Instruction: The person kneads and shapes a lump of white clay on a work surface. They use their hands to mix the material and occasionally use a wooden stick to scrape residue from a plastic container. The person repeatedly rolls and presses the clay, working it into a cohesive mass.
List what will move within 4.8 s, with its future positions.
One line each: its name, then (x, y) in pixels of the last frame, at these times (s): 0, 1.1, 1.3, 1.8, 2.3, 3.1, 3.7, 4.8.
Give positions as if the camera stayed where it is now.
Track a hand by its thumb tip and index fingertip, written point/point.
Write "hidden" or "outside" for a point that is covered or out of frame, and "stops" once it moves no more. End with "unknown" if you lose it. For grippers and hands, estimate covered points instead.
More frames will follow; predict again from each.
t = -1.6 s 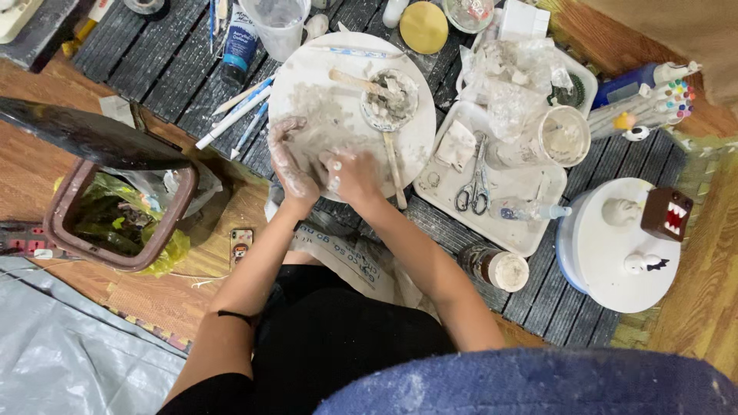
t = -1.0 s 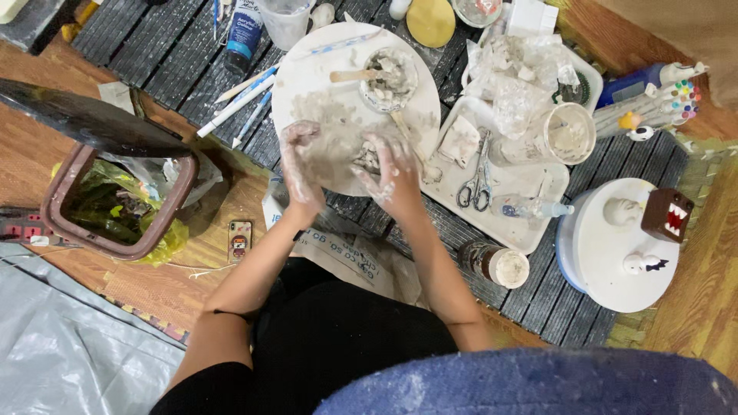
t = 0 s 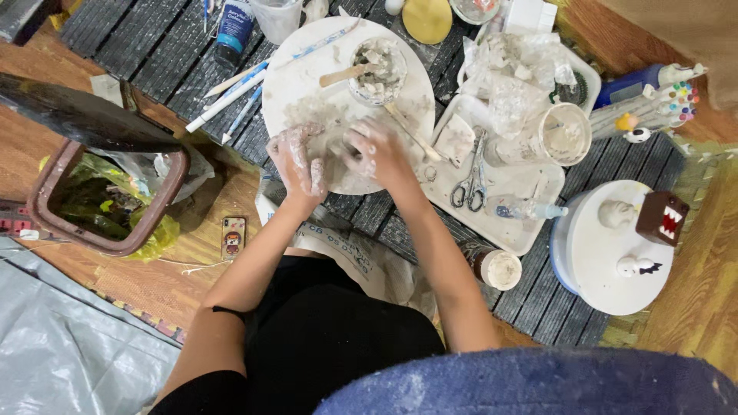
lump of white clay: (344, 150) (388, 151) (399, 140) (401, 160) (450, 155) (392, 162) (423, 162) (473, 208)
left hand: (321, 155)/(315, 127) (395, 155)/(397, 141) (416, 141)/(412, 136) (387, 141)/(407, 151) (429, 193)/(443, 164) (388, 141)/(401, 151) (420, 168)/(426, 141) (415, 193)/(408, 151)
right hand: (340, 150)/(347, 140) (500, 169)/(472, 140) (508, 171)/(480, 141) (509, 179)/(482, 157) (489, 144)/(454, 141) (482, 214)/(459, 163) (514, 195)/(489, 154) (525, 187)/(496, 197)

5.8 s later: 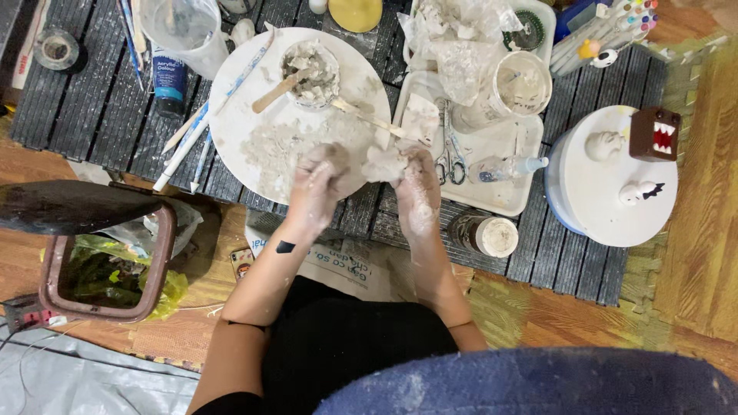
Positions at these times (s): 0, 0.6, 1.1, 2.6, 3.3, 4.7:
lump of white clay: (384, 164) (393, 158) (380, 150) (371, 147) (351, 150) (357, 138)
left hand: (337, 155)/(331, 170) (269, 162)/(263, 156) (329, 158)/(336, 147) (347, 152)/(346, 142) (349, 153)/(342, 136) (355, 159)/(346, 142)
right hand: (412, 172)/(410, 152) (406, 157)/(400, 153) (383, 166)/(390, 156) (382, 148)/(392, 129) (379, 155)/(381, 135) (491, 149)/(459, 104)

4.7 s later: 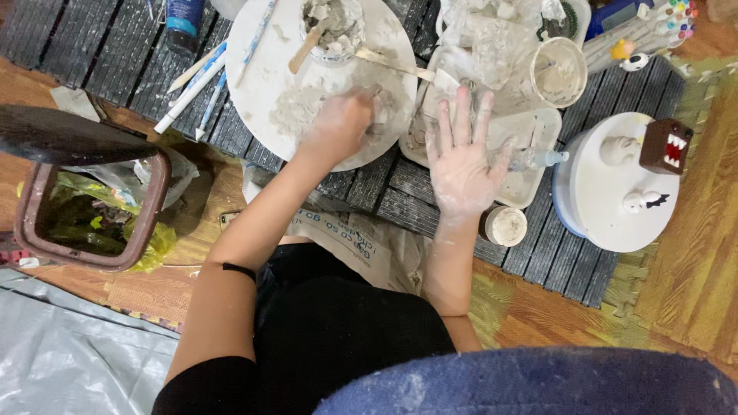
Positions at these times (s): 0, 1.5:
lump of white clay: (374, 113) (352, 127)
left hand: (369, 135)/(362, 116) (342, 143)/(359, 116)

